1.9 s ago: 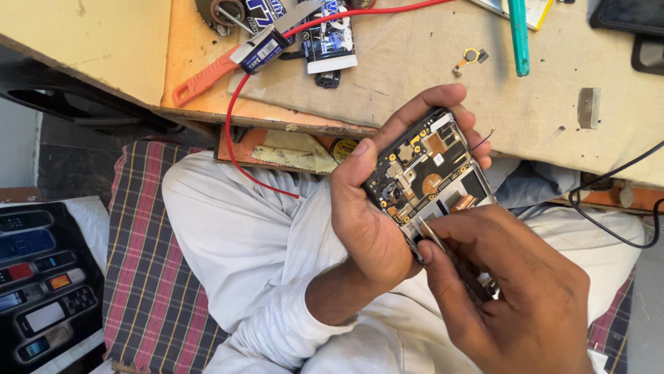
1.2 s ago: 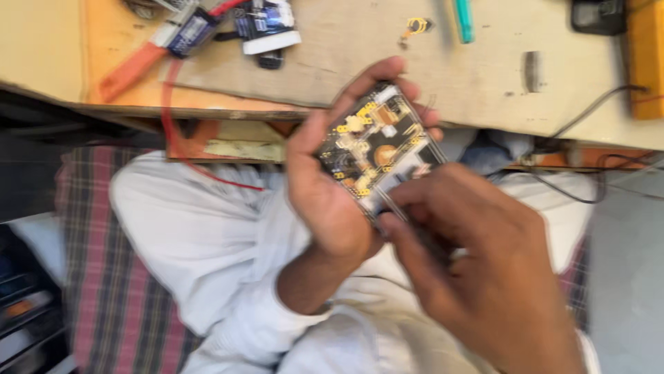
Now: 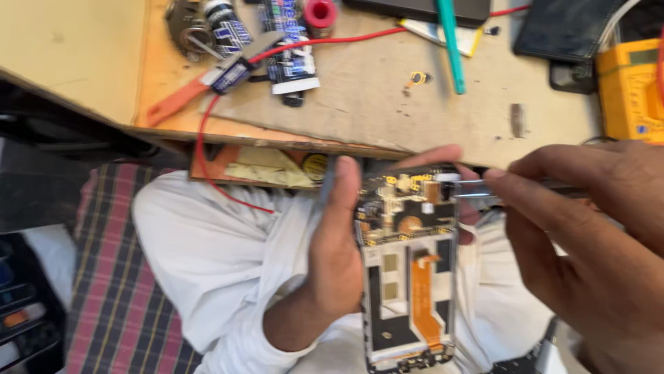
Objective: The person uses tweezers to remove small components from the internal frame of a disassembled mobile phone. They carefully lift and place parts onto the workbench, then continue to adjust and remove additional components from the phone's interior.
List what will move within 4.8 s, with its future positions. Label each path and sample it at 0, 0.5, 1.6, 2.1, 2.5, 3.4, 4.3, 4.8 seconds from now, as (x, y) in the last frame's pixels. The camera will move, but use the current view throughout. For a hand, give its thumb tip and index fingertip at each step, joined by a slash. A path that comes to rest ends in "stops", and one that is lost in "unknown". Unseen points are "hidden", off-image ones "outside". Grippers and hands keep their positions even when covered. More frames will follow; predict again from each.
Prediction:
disassembled phone frame: (409, 268) (416, 276) (418, 276) (417, 286) (417, 283) (416, 259) (387, 176) (358, 129)
metal tweezers: (534, 189) (527, 194) (522, 201) (532, 207) (524, 206) (604, 207) outside (443, 21)
left hand: (335, 156)/(450, 161) (350, 168)/(463, 163) (368, 197)/(449, 173) (362, 180)/(468, 186) (371, 173)/(474, 188) (377, 164)/(473, 179) (363, 95)/(394, 77) (315, 52)/(341, 26)
right hand: (512, 189)/(490, 170) (512, 199)/(481, 177) (510, 211)/(472, 179) (508, 208)/(484, 189) (524, 234)/(476, 194) (560, 192)/(571, 168) (511, 226)/(517, 201) (492, 224)/(495, 199)

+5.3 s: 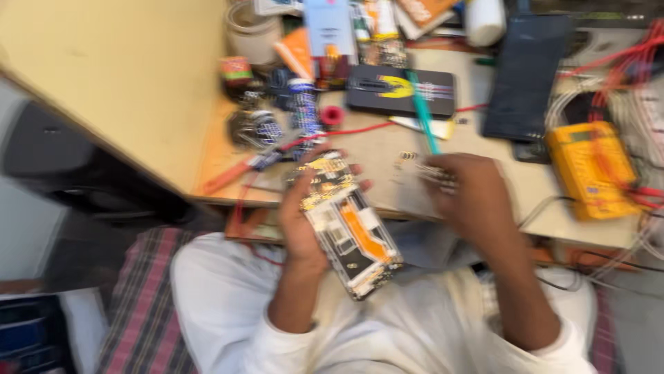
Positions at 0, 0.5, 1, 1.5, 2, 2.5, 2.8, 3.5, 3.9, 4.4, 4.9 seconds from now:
disassembled phone frame: (347, 225) (348, 231) (371, 216) (335, 262) (332, 269) (326, 270) (297, 272) (307, 278) (348, 305) (348, 324) (390, 329)
metal tweezers: (438, 177) (404, 178) (526, 137) (470, 193) (398, 190) (398, 190) (419, 194) (438, 216) (514, 148) (548, 283) (470, 352)
small flex cable component with ring: (407, 159) (442, 152) (471, 146) (469, 154) stops
left hand: (305, 173)/(326, 146) (317, 177)/(336, 151) (345, 157)/(363, 136) (300, 209)/(324, 180) (297, 215)/(321, 185) (291, 219)/(316, 187) (253, 224)/(283, 189) (263, 227)/(297, 194) (317, 249)/(345, 220) (299, 256)/(343, 234) (333, 259)/(392, 243)
right hand: (423, 181)/(427, 163) (405, 179)/(405, 169) (485, 141)/(486, 146) (451, 194)/(449, 183) (403, 194)/(402, 180) (408, 195)/(408, 183) (421, 194)/(426, 183) (432, 211)/(435, 206) (497, 149)/(506, 158) (513, 278)/(504, 260) (443, 343)/(428, 340)

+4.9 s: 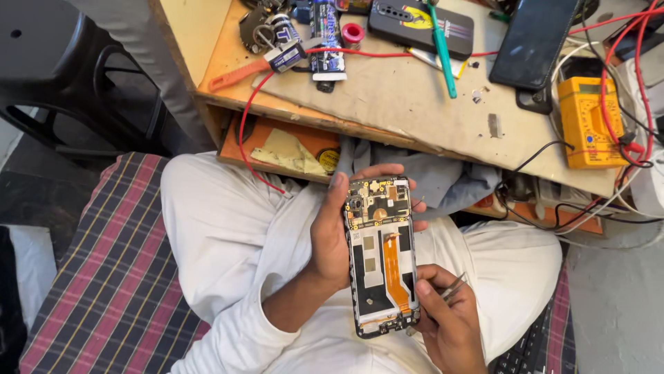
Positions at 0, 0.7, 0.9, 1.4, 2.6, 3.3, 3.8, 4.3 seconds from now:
disassembled phone frame: (381, 257) (377, 257) (380, 258) (375, 257) (410, 160) (411, 115) stops
metal tweezers: (448, 293) (446, 316) (449, 318) (438, 312) (475, 193) (467, 158) (504, 126) (503, 112)
left hand: (337, 176)/(395, 169) (379, 216)/(369, 175) (386, 219)/(384, 196) (377, 217)/(377, 204) (364, 138)/(372, 121) (367, 129)/(343, 92) (379, 198)/(377, 179) (411, 212)/(410, 191)
right hand: (424, 284)/(409, 283) (416, 299)/(414, 293) (419, 298)/(418, 292) (408, 294)/(412, 291) (460, 180)/(446, 186) (440, 161)/(473, 133) (498, 135)/(513, 114) (504, 113)/(516, 101)

